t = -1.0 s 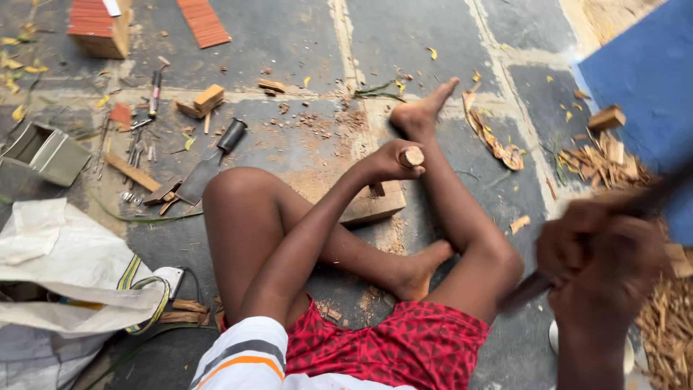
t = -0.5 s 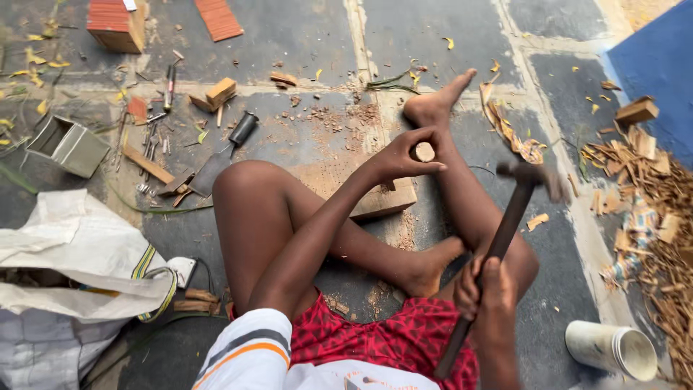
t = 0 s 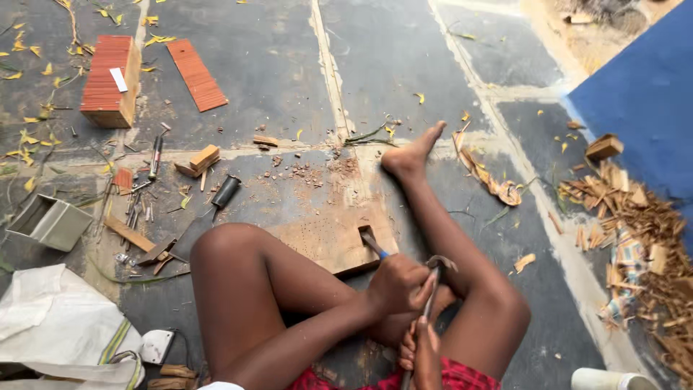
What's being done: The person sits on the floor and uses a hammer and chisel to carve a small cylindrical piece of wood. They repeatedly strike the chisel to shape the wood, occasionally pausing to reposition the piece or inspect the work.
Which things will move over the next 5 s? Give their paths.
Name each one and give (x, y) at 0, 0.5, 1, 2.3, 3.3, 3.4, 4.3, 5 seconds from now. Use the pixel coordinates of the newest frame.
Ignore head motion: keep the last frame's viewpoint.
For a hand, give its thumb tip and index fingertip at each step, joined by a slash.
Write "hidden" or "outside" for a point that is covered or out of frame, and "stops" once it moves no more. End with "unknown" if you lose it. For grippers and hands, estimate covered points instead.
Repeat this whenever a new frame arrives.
claw hammer: (424, 314) (417, 325) (412, 329) (403, 323) (398, 322) (397, 319) (397, 312) (397, 303)
wooden-handled chisel: (392, 265) (401, 183) (368, 173) (383, 186) (376, 199) (377, 199) (377, 198) (386, 215)
left hand: (432, 278)/(422, 279) (423, 172)/(418, 174) (397, 163)/(390, 175) (414, 154)/(402, 163) (398, 183)/(389, 193) (397, 183)/(387, 194) (400, 187)/(390, 196) (413, 193)/(403, 199)
right hand: (427, 317)/(415, 331) (421, 317)/(412, 326) (418, 319)/(409, 330) (403, 319)/(395, 329) (398, 320)/(392, 329) (396, 319)/(390, 328) (406, 255)/(400, 264) (445, 117)/(423, 130)

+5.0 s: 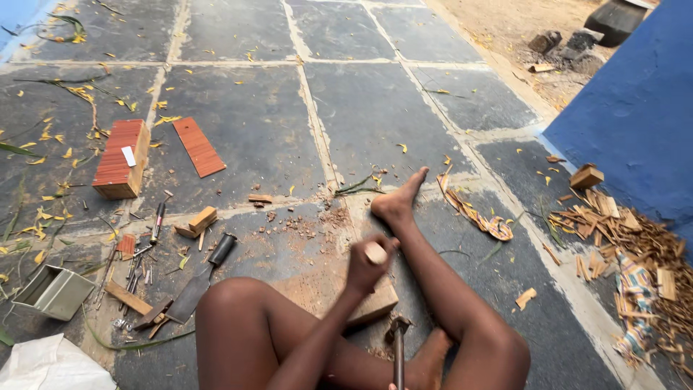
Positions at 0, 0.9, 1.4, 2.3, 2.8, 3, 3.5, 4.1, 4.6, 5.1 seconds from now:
claw hammer: (398, 358) (398, 359) (395, 358) (403, 384) (406, 377) (433, 318) (433, 206) (429, 208) (452, 193) (448, 183)
wooden-handled chisel: (371, 265) (362, 240) (354, 241) (361, 242) (361, 238) (360, 238) (368, 239) stops
left hand: (394, 241)/(386, 248) (369, 202)/(371, 211) (354, 200)/(356, 212) (367, 198)/(361, 209) (375, 202)/(369, 216) (373, 201)/(367, 215) (384, 210)/(375, 221) (390, 217)/(382, 223) stops
right hand: (418, 170)/(402, 183) (427, 167)/(407, 176) (420, 165)/(403, 174) (421, 172)/(409, 177) (398, 373)/(390, 375) (426, 330)/(420, 331) (427, 212)/(438, 220) (425, 210)/(435, 217) (434, 189)/(446, 200) (436, 191)/(444, 196)

